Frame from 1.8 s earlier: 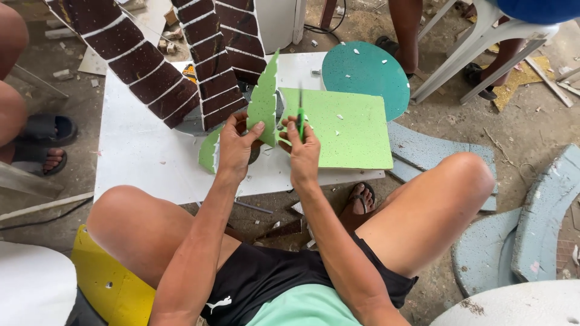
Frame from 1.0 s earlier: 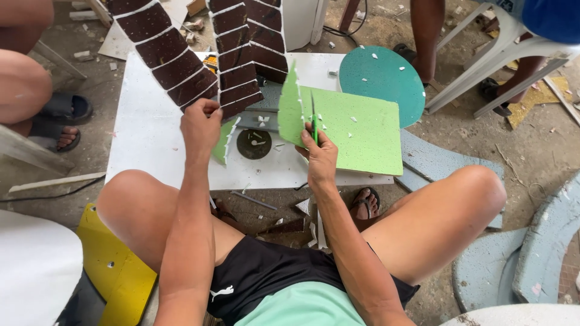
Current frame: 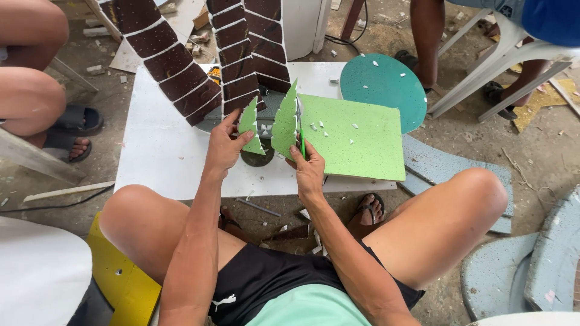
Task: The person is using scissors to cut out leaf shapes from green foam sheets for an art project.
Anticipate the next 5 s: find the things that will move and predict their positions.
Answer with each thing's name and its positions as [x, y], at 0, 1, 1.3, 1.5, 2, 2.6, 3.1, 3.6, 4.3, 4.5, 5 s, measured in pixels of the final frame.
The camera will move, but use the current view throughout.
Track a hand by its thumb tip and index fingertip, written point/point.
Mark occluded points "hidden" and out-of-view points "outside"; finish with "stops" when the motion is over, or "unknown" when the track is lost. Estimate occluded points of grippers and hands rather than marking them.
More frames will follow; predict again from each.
large green foam leaf: [285, 123] [281, 124] [273, 130] [267, 135] [266, 135] [271, 134] [259, 112] [251, 113] [244, 109] [242, 108] [240, 105]
small green foam leaf: [250, 125] [238, 123] [250, 158] stops
green utility knife: [302, 141] [299, 143] [294, 148] [288, 148] [290, 144] [318, 125] [300, 132] [268, 110] [261, 110] [260, 112] [261, 104]
left hand: [253, 133]/[239, 112] [242, 131]/[234, 105] [253, 117]/[247, 114] [268, 123]/[259, 110] [264, 124]/[258, 115] [268, 143]/[262, 122] [255, 116]/[254, 108] [249, 117]/[247, 109] [246, 114]/[245, 106] [244, 114]/[243, 106] [246, 109]/[249, 108]
right hand: [291, 147]/[298, 136] [289, 148]/[294, 137] [283, 153]/[288, 141] [278, 156]/[281, 145] [284, 152]/[284, 145] [312, 127]/[314, 113] [292, 138]/[292, 128] [279, 131]/[272, 108] [274, 137]/[266, 110] [274, 141]/[267, 113] [271, 129]/[266, 103]

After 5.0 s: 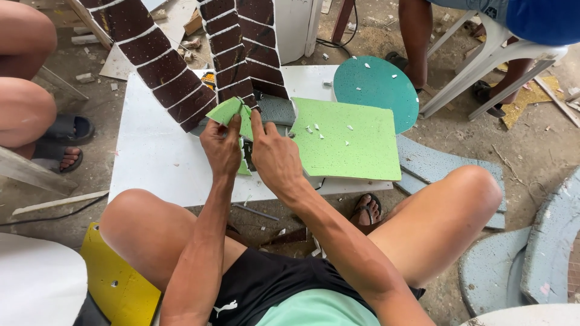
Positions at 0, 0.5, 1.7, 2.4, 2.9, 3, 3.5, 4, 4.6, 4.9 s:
large green foam leaf: [230, 112] [229, 114] [228, 113] [226, 113] [227, 110] [225, 111] [220, 110] [219, 109] [212, 107] [208, 107]
green utility knife: [251, 110] [253, 114] [252, 116] [256, 125] [280, 124] [286, 118] [254, 123] [250, 117] [262, 124] [252, 128]
left hand: [236, 116]/[239, 115] [232, 115]/[234, 117] [231, 115]/[233, 118] [226, 115]/[227, 111] [250, 122]/[246, 117] [246, 122]/[245, 118] [240, 121]/[237, 118] [240, 120]/[235, 117] [230, 117]/[231, 116] [227, 117]/[229, 115]
right hand: [263, 136]/[256, 110] [267, 142]/[260, 114] [267, 142]/[258, 115] [272, 150]/[264, 124] [267, 132]/[275, 117] [285, 125]/[289, 111] [271, 147]/[261, 123] [266, 144]/[256, 117] [275, 146]/[268, 120] [268, 152]/[258, 125]

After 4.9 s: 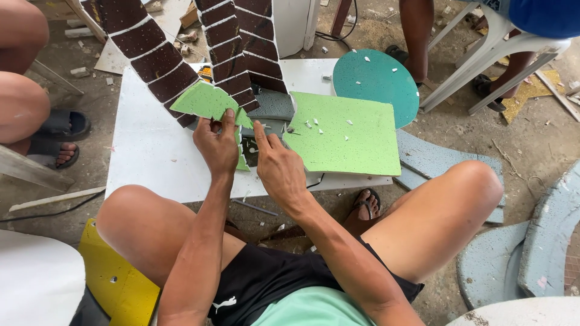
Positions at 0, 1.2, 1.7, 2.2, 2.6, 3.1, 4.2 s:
large green foam leaf: [207, 101] [204, 100] [203, 100] [195, 94] [195, 94] [201, 96] [178, 100]
green utility knife: [252, 123] [250, 126] [272, 120] [257, 124] [258, 130] [257, 126] [276, 141]
left hand: [226, 112]/[228, 110] [223, 107]/[228, 118] [228, 110]/[225, 105] [235, 111]/[234, 118] [231, 113]/[230, 112] [236, 113]/[233, 110] [222, 107]/[218, 104]
right hand: [268, 147]/[258, 120] [271, 150]/[257, 124] [261, 126]/[269, 115] [266, 137]/[264, 120] [268, 145]/[264, 127] [273, 147]/[264, 125] [280, 152]/[280, 139]

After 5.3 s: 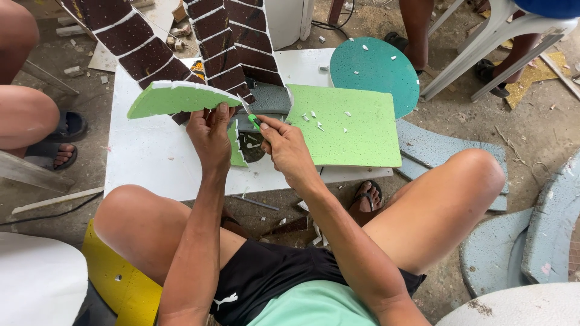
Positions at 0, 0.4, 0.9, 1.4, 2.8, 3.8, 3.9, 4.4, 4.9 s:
large green foam leaf: [179, 98] [178, 97] [179, 99] [182, 98] [275, 134] [266, 121] [272, 122] [280, 137] [281, 143]
green utility knife: [254, 120] [258, 125] [251, 119] [253, 120] [321, 96] [326, 93] [313, 95] [293, 116] [297, 117]
left hand: [223, 105]/[215, 94] [221, 104]/[211, 93] [221, 105]/[213, 93] [224, 105]/[219, 95] [266, 127]/[271, 120] [259, 120]/[255, 114] [264, 124]/[259, 117] [266, 128]/[266, 133] [254, 121]/[257, 132]
right hand: [265, 125]/[255, 117] [266, 127]/[259, 118] [261, 130]/[254, 116] [265, 131]/[258, 117] [304, 107]/[318, 89] [315, 95]/[310, 101] [301, 99]/[302, 94] [281, 121]/[287, 108] [285, 125]/[289, 115]

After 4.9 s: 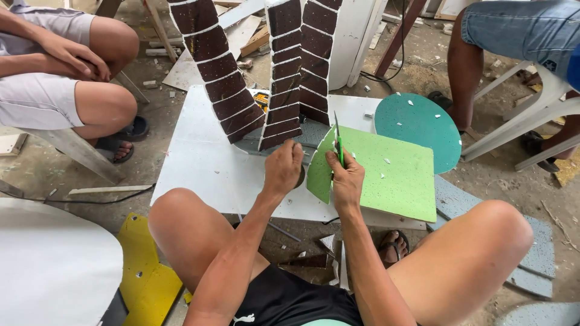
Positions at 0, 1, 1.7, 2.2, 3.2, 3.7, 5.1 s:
large green foam leaf: [321, 168] [313, 177] [328, 114] [299, 1] [310, 1] [303, 7] [290, 172]
green utility knife: [340, 148] [318, 156] [360, 116] [352, 68] [334, 7] [330, 7] [358, 193]
left hand: [299, 145]/[299, 155] [298, 135]/[297, 137] [298, 143]/[297, 135] [280, 2]/outside [281, 15]/outside [273, 27]/outside [284, 174]/[263, 162]
right hand: [327, 153]/[332, 144] [309, 165]/[311, 161] [349, 121]/[354, 110] [338, 71]/[325, 65] [301, 12]/outside [301, 14]/outside [348, 190]/[339, 201]

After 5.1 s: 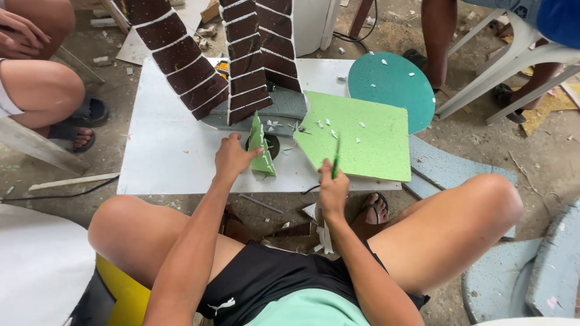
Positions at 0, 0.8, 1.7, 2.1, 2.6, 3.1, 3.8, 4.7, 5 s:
large green foam leaf: [259, 145] [285, 150] [276, 168] stops
green utility knife: [336, 163] [380, 165] [389, 159] [395, 160] [390, 157] [395, 156] [396, 154] [365, 169] [354, 171]
green foam sheet: [355, 137] [387, 117] [371, 98] [361, 113] [341, 120] [339, 126] [339, 125] [365, 76] [346, 125]
left hand: [261, 150]/[238, 139] [274, 136]/[263, 123] [307, 119]/[294, 104] [283, 111]/[286, 124] [302, 117]/[298, 109] [304, 116]/[302, 108] [303, 116]/[301, 111] [320, 131]/[317, 129] [296, 103]/[300, 104]
right hand: [327, 160]/[318, 173] [364, 158]/[365, 166] [378, 154]/[376, 162] [387, 155]/[379, 160] [379, 155]/[376, 153] [378, 154]/[380, 152] [381, 153]/[380, 154] [360, 165]/[343, 169] [337, 168]/[333, 167]

